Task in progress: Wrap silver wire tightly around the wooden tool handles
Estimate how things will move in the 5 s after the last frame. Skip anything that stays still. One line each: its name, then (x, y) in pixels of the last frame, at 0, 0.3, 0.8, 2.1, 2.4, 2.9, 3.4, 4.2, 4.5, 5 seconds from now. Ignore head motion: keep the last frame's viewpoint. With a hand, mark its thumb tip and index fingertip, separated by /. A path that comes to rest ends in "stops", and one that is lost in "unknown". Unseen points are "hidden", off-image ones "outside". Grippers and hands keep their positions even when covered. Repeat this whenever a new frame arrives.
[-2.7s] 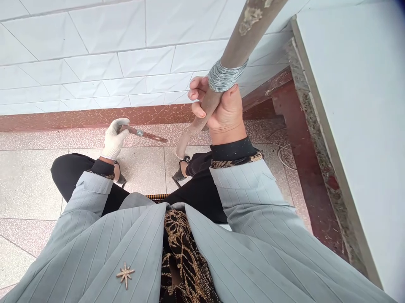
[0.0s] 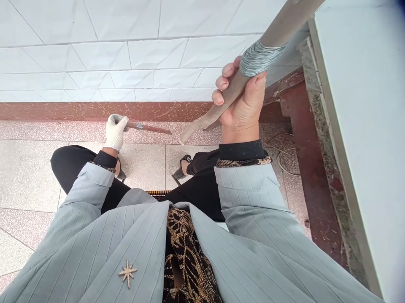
thick wooden branch handle with wire wrap: (250, 69) (164, 115) (176, 101) (170, 119) (165, 109) (176, 92) (177, 103) (178, 103) (163, 143) (176, 104)
thin reddish wooden handle: (147, 128) (145, 137) (141, 156) (143, 142) (143, 140) (165, 138) (143, 147) (142, 145) (146, 152) (140, 153)
loose silver wire: (162, 114) (160, 117) (155, 124) (150, 134) (147, 131) (151, 127) (156, 122) (154, 129) (150, 132) (156, 136)
left hand: (127, 119)/(122, 120) (143, 131)/(142, 122) (157, 128)/(156, 132) (153, 131)/(151, 137) (144, 134)/(151, 134) (141, 135)/(150, 125) (156, 125)/(158, 128) (157, 130)/(155, 135) (150, 132)/(151, 135) (158, 137)/(156, 142)
right hand: (251, 76)/(224, 69) (163, 115)/(161, 119) (162, 96)/(164, 104) (167, 128)/(162, 129) (160, 114)/(157, 114) (176, 94)/(167, 99) (165, 101)/(168, 108) (166, 98)/(169, 107) (165, 145)/(167, 146) (165, 109)/(171, 112)

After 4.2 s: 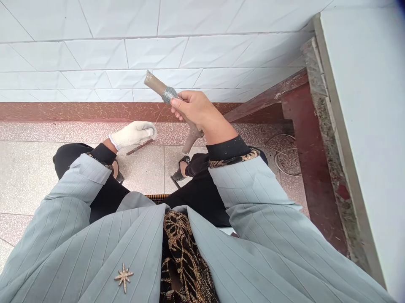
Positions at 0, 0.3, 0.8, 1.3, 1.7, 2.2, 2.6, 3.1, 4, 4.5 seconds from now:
thick wooden branch handle with wire wrap: (177, 104) (161, 145) (175, 105) (164, 121) (165, 131) (168, 125) (156, 156) (164, 131) (159, 142) (175, 116)
thin reddish wooden handle: (140, 147) (144, 155) (138, 155) (139, 154) (140, 153) (141, 158) (132, 160) (142, 162) (133, 162) (134, 162)
loose silver wire: (153, 130) (148, 134) (154, 138) (151, 137) (149, 136) (148, 142) (144, 144) (151, 153) (145, 148) (150, 149)
right hand: (164, 99)/(168, 108) (164, 147)/(166, 148) (164, 110)/(170, 113) (160, 129)/(162, 131) (165, 135)/(169, 137) (163, 127)/(163, 131) (160, 159)/(163, 160) (163, 137)/(163, 134) (159, 148)/(165, 148) (164, 113)/(170, 123)

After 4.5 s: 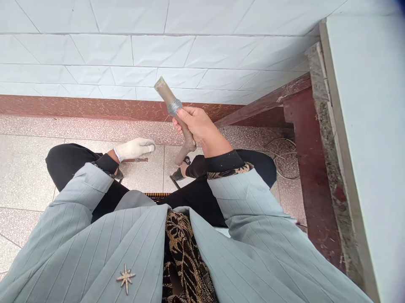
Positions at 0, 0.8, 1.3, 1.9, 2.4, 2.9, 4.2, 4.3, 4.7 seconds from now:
thick wooden branch handle with wire wrap: (178, 115) (160, 160) (165, 127) (180, 110) (160, 153) (167, 126) (168, 142) (172, 127) (168, 128)
thin reddish wooden handle: (135, 160) (135, 160) (147, 157) (142, 159) (148, 166) hidden (150, 157) (147, 155) (139, 158)
loose silver wire: (151, 147) (146, 143) (152, 149) (152, 143) (147, 141) (152, 149) (146, 136) (148, 140) (149, 142)
left hand: (155, 148)/(152, 153) (150, 143)/(147, 147) (155, 150)/(151, 155) (155, 145)/(151, 150) (150, 143)/(148, 146) (157, 152)/(151, 155) (152, 138)/(150, 143) (153, 138)/(150, 144) (152, 145)/(149, 149)
right hand: (167, 111)/(172, 122) (162, 163)/(167, 163) (163, 133)/(165, 134) (171, 110)/(171, 118) (163, 160)/(161, 160) (166, 132)/(167, 131) (165, 148)/(161, 147) (166, 133)/(165, 134) (168, 135)/(169, 135)

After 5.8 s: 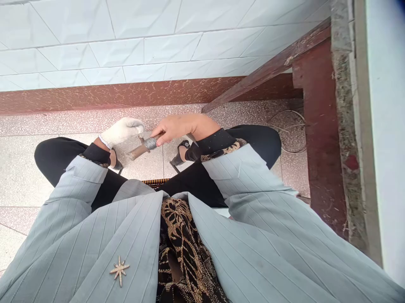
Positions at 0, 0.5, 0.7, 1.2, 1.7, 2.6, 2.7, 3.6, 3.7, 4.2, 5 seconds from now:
thick wooden branch handle with wire wrap: (153, 142) (166, 97) (159, 118) (161, 136) (163, 98) (155, 118) (154, 128) (151, 144) (149, 122) (154, 105) (196, 69)
thin reddish wooden handle: (137, 144) (140, 142) (141, 141) (130, 156) (130, 155) (130, 155) (132, 154) (133, 156) (134, 156) (147, 151) (138, 152)
loose silver wire: (138, 130) (143, 135) (140, 128) (139, 129) (145, 134) (137, 125) (134, 126) (129, 134) (130, 133) (139, 133) (140, 125)
left hand: (143, 129)/(142, 133) (150, 136)/(145, 140) (145, 129)/(142, 134) (143, 127)/(141, 132) (151, 135)/(146, 140) (142, 128)/(141, 133) (139, 127)/(139, 132) (135, 133)/(134, 138) (137, 129)/(136, 136) (143, 127)/(146, 129) (141, 128)/(145, 125)
right hand: (156, 143)/(156, 145) (161, 104)/(166, 106) (158, 126)/(162, 126) (167, 139)/(167, 140) (156, 104)/(158, 107) (158, 123)/(160, 124) (158, 133)/(159, 134) (157, 145)/(152, 146) (151, 129)/(146, 129) (147, 104)/(151, 107) (191, 62)/(183, 71)

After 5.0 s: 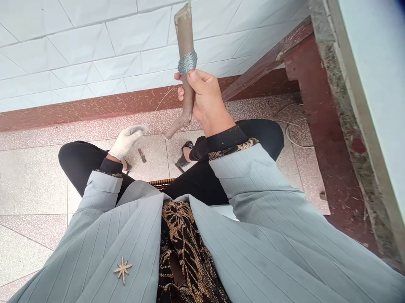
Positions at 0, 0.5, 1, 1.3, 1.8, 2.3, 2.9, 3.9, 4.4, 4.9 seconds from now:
thick wooden branch handle with wire wrap: (188, 74) (174, 86) (167, 99) (178, 87) (211, 66) (199, 71) (169, 101) (148, 132) (147, 139) (148, 134)
thin reddish wooden handle: (142, 155) (142, 163) (150, 141) (142, 135) (139, 136) (152, 155) (136, 163) (155, 156) (154, 160) (152, 164)
loose silver wire: (142, 129) (140, 132) (132, 130) (129, 129) (131, 130) (138, 133) (142, 134) (150, 145) (151, 148) (152, 151)
left hand: (143, 131)/(147, 129) (144, 129)/(143, 128) (133, 120)/(137, 124) (130, 126)/(133, 129) (127, 117)/(134, 122) (141, 130)/(145, 134) (149, 134)/(148, 136) (154, 143)/(148, 146) unknown
right hand: (182, 69)/(177, 78) (168, 84)/(163, 92) (162, 88)/(161, 102) (172, 81)/(169, 91) (215, 53)/(197, 62) (194, 66)/(186, 75) (154, 111)/(157, 103) (143, 140)/(140, 132) (142, 147)/(141, 142) (145, 144)/(141, 138)

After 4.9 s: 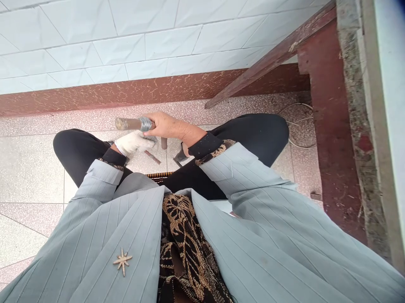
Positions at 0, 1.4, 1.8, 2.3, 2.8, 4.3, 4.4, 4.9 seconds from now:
thick wooden branch handle with wire wrap: (149, 125) hidden (156, 114) (158, 112) (181, 92) (141, 106) (139, 110) (161, 63)
thin reddish wooden handle: (151, 157) (144, 149) (147, 139) (149, 140) (150, 140) (144, 135) stops
loose silver wire: (151, 143) (138, 120) (139, 117) (141, 120) (134, 125) (146, 81) (146, 81) (140, 94)
left hand: (156, 141)/(155, 142) (145, 120)/(144, 115) (136, 113)/(142, 109) (148, 120)/(148, 120) (138, 127)/(139, 130) (147, 84)/(155, 86) (147, 82)/(155, 84) (142, 97)/(146, 100)

